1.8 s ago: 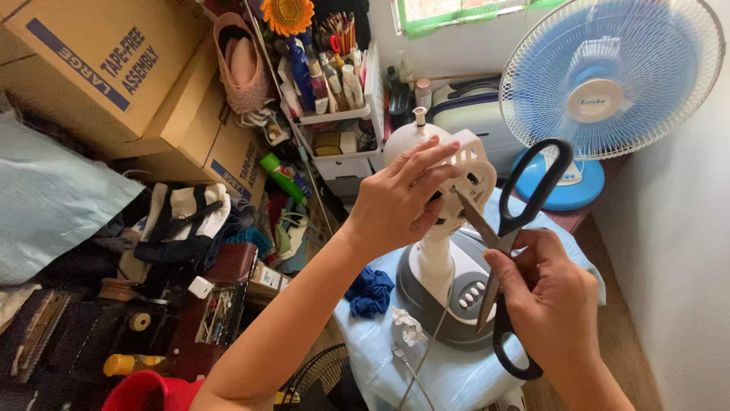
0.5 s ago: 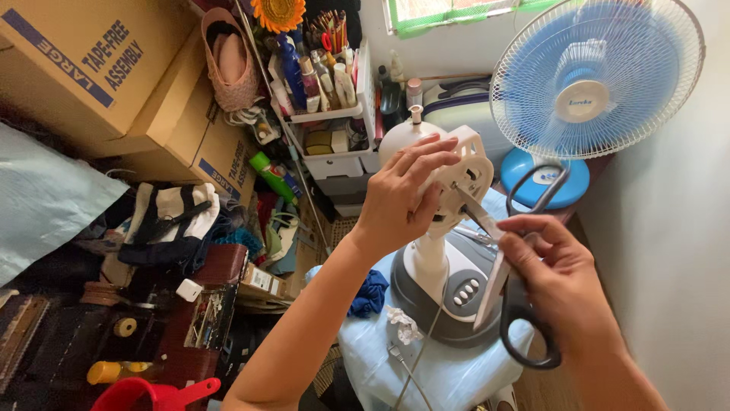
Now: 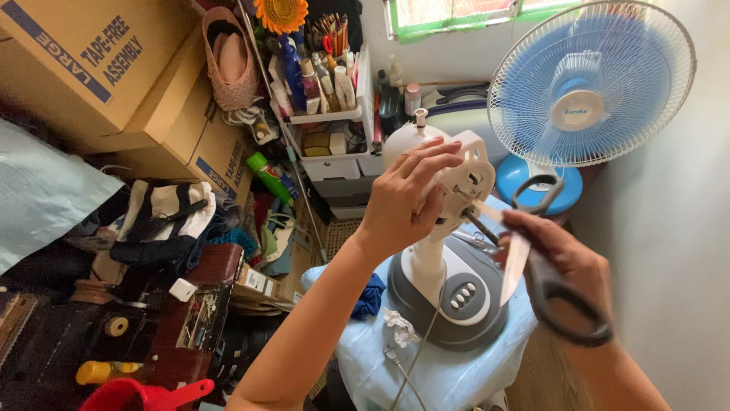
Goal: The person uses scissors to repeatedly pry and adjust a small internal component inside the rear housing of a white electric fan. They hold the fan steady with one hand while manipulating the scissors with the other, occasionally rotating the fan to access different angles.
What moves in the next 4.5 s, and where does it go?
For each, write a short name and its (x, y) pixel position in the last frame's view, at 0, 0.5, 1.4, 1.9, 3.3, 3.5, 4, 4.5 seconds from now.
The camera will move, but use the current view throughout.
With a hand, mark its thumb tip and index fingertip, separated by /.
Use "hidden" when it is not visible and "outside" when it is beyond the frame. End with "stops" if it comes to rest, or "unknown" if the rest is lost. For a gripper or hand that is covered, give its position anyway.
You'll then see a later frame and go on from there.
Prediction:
large black-handled scissors: (519, 232) (530, 192) (517, 213) (505, 209) (525, 203) (542, 194) (530, 207) (488, 260)
left hand: (435, 186)/(456, 161) (431, 184)/(451, 158) (453, 267)/(453, 238) (440, 230)/(427, 177) (422, 166)/(438, 142) (422, 169)/(438, 147) (415, 161)/(428, 135) (427, 171)/(442, 145)
right hand: (511, 251)/(508, 213) (506, 191)/(527, 160) (490, 273)/(489, 240) (570, 240)/(579, 207) (609, 142)/(594, 176) (628, 119)/(614, 163) (635, 169)/(610, 184) (521, 331)/(545, 293)

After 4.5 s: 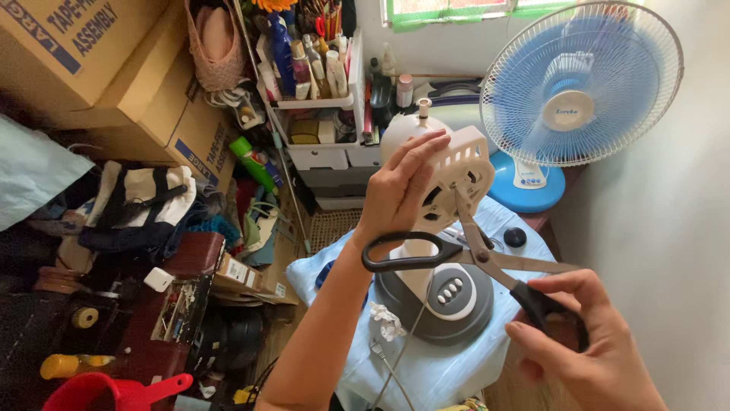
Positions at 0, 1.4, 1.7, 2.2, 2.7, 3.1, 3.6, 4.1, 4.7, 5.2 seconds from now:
large black-handled scissors: (482, 257) (526, 230) (542, 199) (521, 237) (520, 256) (505, 268) (499, 252) (498, 235) stops
left hand: (430, 163)/(446, 137) (428, 158)/(444, 133) (424, 161)/(442, 138) (427, 160)/(438, 131) (452, 282)/(463, 261) (435, 288)/(455, 279) (430, 274)/(450, 265) (419, 163)/(422, 128) stops
right hand: (514, 329)/(538, 291) (555, 273)/(573, 244) (642, 118)/(630, 137) (621, 198)/(614, 208) (617, 280)/(616, 271) (556, 304)/(542, 281) (547, 293)/(535, 267) (564, 281)/(538, 246) (542, 279)/(532, 247) (537, 275)/(528, 247)

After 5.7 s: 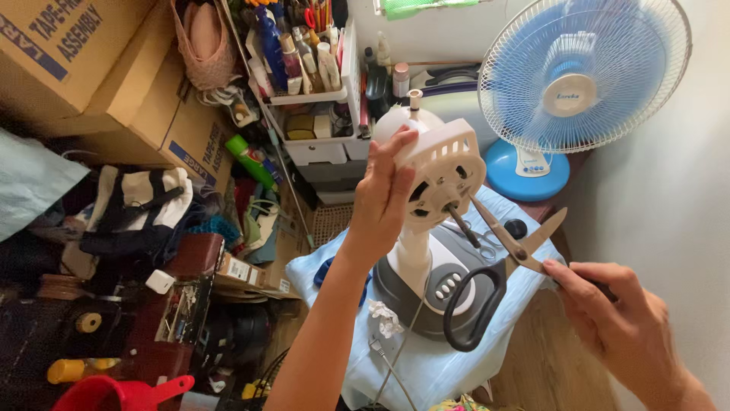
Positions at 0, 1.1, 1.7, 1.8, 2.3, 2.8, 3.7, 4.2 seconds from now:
large black-handled scissors: (520, 255) (518, 248) (516, 244) (520, 246) (519, 242) (501, 296) (493, 266) (488, 277)
right hand: (570, 294)/(553, 268) (571, 278)/(549, 256) (556, 276)/(543, 252) (561, 277)/(547, 250) (540, 277)/(536, 270) (536, 340)/(527, 302) (525, 309)/(520, 297) (519, 320)/(513, 286)

